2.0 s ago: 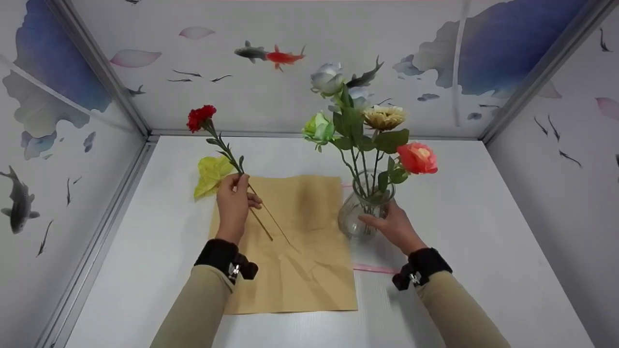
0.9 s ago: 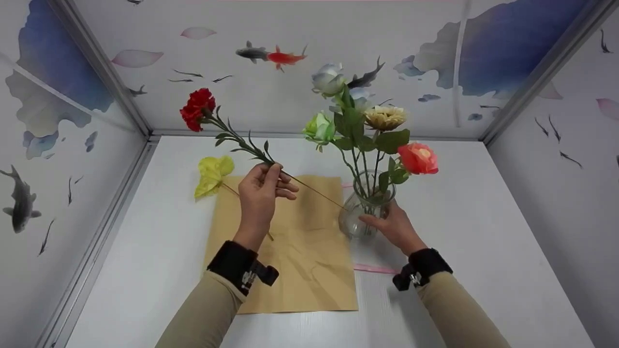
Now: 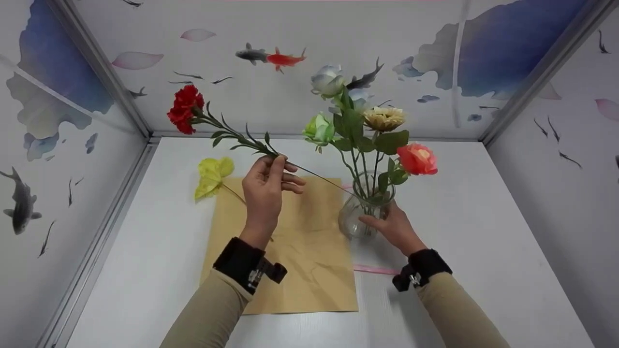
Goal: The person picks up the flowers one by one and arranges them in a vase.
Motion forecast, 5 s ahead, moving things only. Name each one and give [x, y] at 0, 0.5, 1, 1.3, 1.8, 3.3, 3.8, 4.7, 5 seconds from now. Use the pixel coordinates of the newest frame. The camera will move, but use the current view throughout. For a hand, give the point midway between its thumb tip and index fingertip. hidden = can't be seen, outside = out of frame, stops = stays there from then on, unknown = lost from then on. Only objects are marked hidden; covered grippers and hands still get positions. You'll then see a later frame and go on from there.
red carnation: [229, 131] [235, 136] [267, 134] [278, 137] [290, 147] [320, 149] [322, 147] [328, 165] [325, 179]
left hand: [291, 163] [297, 164] [318, 170] [328, 175] [338, 182] [359, 186] [358, 183] [359, 192] [361, 197]

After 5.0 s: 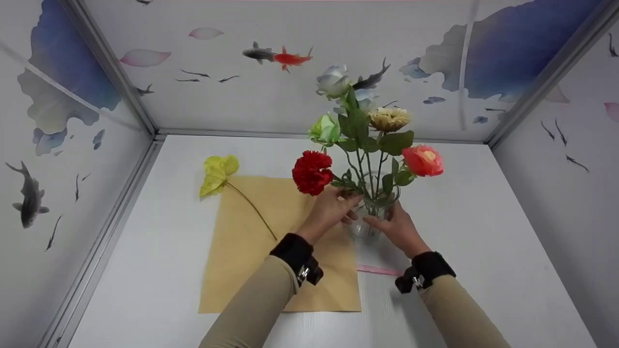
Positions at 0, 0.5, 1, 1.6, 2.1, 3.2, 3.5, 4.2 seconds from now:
yellow flower: [225, 181] [225, 181] [225, 181] [225, 181] [225, 181] [215, 198] [213, 199] [213, 168]
left hand: [366, 197] [344, 201] [303, 197] [269, 197] [264, 208] [250, 216] [244, 223] [248, 198]

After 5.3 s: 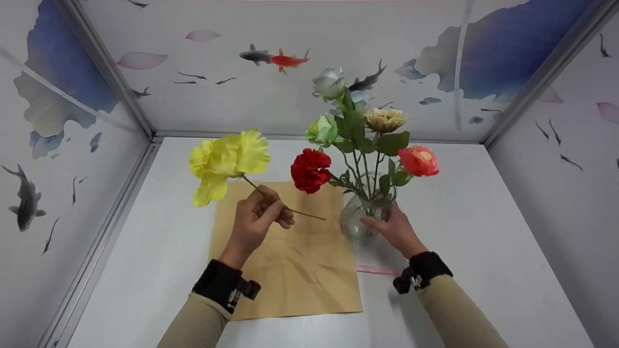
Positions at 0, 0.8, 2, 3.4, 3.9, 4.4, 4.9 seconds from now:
yellow flower: [241, 175] [260, 189] [308, 183] [355, 187] [355, 180] [353, 172] [352, 158]
left hand: [286, 205] [309, 211] [351, 198] [358, 190] [362, 191] [361, 187] [362, 194]

